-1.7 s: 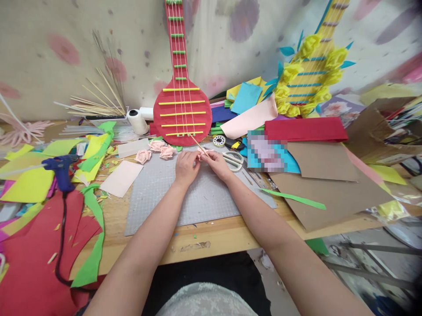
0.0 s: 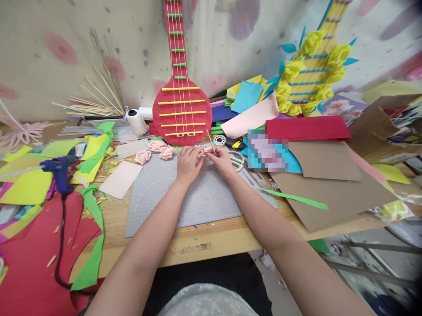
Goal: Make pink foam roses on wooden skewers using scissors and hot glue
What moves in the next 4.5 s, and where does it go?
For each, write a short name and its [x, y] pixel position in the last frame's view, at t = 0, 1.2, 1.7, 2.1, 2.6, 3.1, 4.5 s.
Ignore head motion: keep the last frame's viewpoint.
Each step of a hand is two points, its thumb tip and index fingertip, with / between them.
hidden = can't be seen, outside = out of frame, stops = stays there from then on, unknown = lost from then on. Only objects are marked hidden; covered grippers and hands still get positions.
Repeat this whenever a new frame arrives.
pink foam rose: [204, 153] [204, 152] [202, 156] [202, 156] [200, 159] stops
wooden skewer: [212, 144] [206, 144] [202, 150] [202, 151] [203, 154] [203, 157] [206, 157]
left hand: [203, 157]/[204, 150] [199, 155]/[202, 150] [196, 159]/[201, 158] [197, 161]/[201, 156] [197, 162]/[200, 159] [196, 162]/[198, 160] [195, 160]/[193, 150]
right hand: [205, 153]/[207, 153] [204, 155]/[205, 154] [206, 159]/[202, 158] [204, 159]/[203, 160] [202, 161]/[205, 164] [202, 161]/[205, 165] [209, 156]/[208, 157]

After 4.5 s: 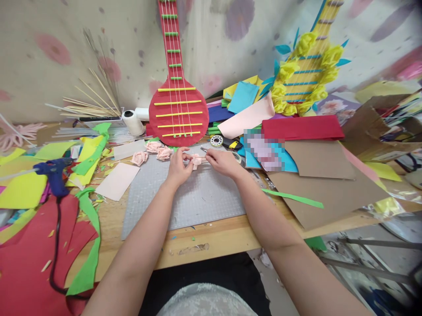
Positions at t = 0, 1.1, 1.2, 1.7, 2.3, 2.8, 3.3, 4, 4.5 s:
pink foam rose: [196, 161] [194, 158] [196, 155] [195, 143] [193, 143] [191, 146] [193, 143] [193, 147] [193, 153]
wooden skewer: [203, 158] [202, 155] [202, 155] [198, 157] [198, 156] [194, 157] [202, 165] [208, 170] [208, 170]
left hand: [192, 161]/[190, 151] [188, 152]/[189, 154] [192, 151]/[194, 156] [193, 152]/[189, 153] [190, 155]/[188, 151] [189, 153]/[185, 152] [190, 157]/[190, 152] [194, 159]/[196, 154] [196, 159]/[196, 155]
right hand: [206, 157]/[205, 158] [199, 154]/[206, 160] [199, 153]/[206, 159] [195, 155]/[202, 160] [197, 155]/[202, 162] [193, 158]/[196, 164] [203, 154]/[201, 148] [200, 157]/[204, 150] [203, 154]/[207, 149]

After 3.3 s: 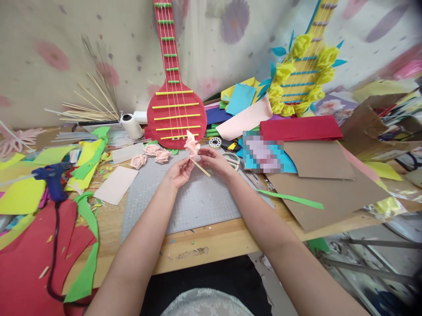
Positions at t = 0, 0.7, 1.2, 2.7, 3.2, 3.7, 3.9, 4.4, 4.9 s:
pink foam rose: [192, 146] [191, 150] [192, 155] [185, 153] [185, 152] [189, 149] [189, 150] [190, 147] [188, 151]
wooden skewer: [200, 168] [207, 173] [207, 173] [196, 164] [197, 163] [198, 163] [199, 163] [198, 159] [197, 160]
right hand: [202, 157]/[200, 150] [198, 159]/[203, 152] [202, 156]/[206, 151] [194, 164]/[197, 167] [195, 164]/[199, 168] [197, 160]/[199, 167] stops

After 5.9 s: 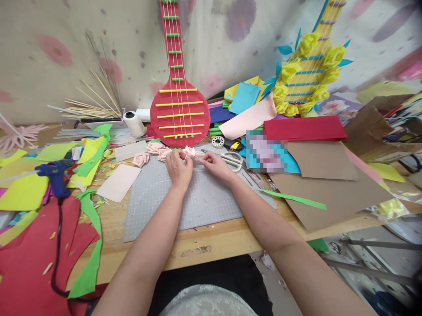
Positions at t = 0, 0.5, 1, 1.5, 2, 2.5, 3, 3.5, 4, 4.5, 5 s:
pink foam rose: [189, 153] [190, 152] [189, 154] [189, 149] [191, 147] [198, 149] [195, 148] [191, 149] [185, 147] [184, 147] [188, 147]
wooden skewer: [200, 158] [200, 158] [200, 157] [197, 159] [196, 160] [207, 172] [206, 173] [198, 174] [195, 162] [194, 160] [199, 154]
left hand: [186, 159]/[185, 155] [189, 157]/[188, 157] [187, 156]/[188, 156] [186, 157]/[185, 158] [189, 152]/[188, 154] [194, 154]/[194, 156] [192, 153]/[192, 155] [189, 151]/[189, 153] [185, 150]/[185, 152] [185, 152]/[185, 154] [188, 154]/[179, 155]
right hand: [198, 161]/[204, 162] [200, 160]/[205, 163] [202, 159]/[203, 166] [197, 161]/[201, 165] [196, 164]/[200, 166] [198, 157]/[206, 154] [198, 159]/[204, 156] [195, 174]/[198, 169] [197, 164]/[198, 167] [195, 163]/[197, 165] [202, 158]/[204, 160]

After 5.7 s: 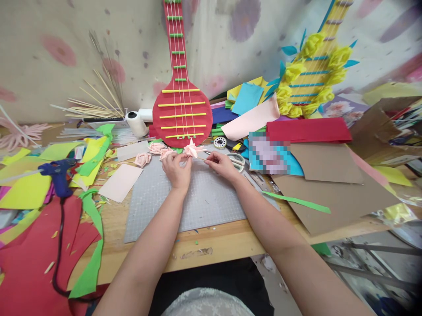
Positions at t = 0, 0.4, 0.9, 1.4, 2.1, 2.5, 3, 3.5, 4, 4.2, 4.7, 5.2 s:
pink foam rose: [191, 150] [192, 149] [191, 152] [185, 149] [192, 155] [192, 156] [191, 158] [195, 156] [197, 157] stops
wooden skewer: [202, 159] [204, 158] [203, 158] [205, 153] [201, 145] [193, 149] [198, 149] [201, 146] [203, 147] stops
left hand: [190, 157]/[187, 157] [187, 158]/[190, 156] [190, 155]/[187, 159] [182, 155]/[181, 155] [191, 169]/[189, 160] [190, 162]/[187, 161] [179, 161]/[174, 156] [189, 164]/[186, 157] [192, 166]/[197, 158] stops
right hand: [205, 162]/[208, 163] [208, 160]/[210, 163] [207, 161]/[208, 162] [209, 159]/[211, 159] [200, 161]/[201, 158] [197, 163]/[196, 159] [198, 164]/[200, 161] [199, 161]/[203, 157] stops

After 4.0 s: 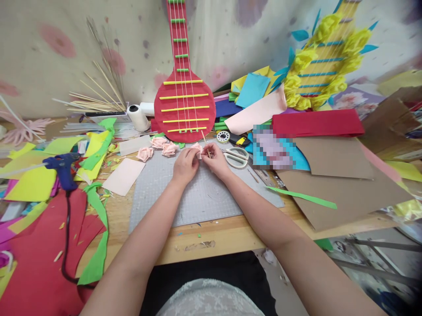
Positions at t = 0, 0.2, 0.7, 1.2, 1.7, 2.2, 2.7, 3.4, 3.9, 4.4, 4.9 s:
pink foam rose: [200, 151] [200, 151] [201, 150] [201, 149] [196, 149] [196, 152] [197, 149] [195, 151] [191, 148] stops
wooden skewer: [205, 140] [206, 140] [205, 140] [207, 140] [208, 137] [202, 138] [206, 137] [196, 140] [195, 146] [199, 155] [198, 156]
left hand: [195, 160]/[200, 152] [194, 160]/[200, 153] [195, 161]/[201, 153] [195, 158]/[200, 152] [195, 157]/[193, 150] [194, 154]/[194, 156] [193, 154]/[193, 154] [194, 152]/[194, 153] [189, 151]/[189, 151] stops
right hand: [201, 156]/[205, 150] [201, 156]/[205, 149] [201, 156]/[205, 149] [200, 154]/[205, 148] [201, 157]/[201, 145] [201, 159]/[196, 149] [203, 159]/[199, 146] [203, 161]/[196, 154] [202, 156]/[199, 151] [200, 157]/[201, 158] [200, 158]/[201, 159]

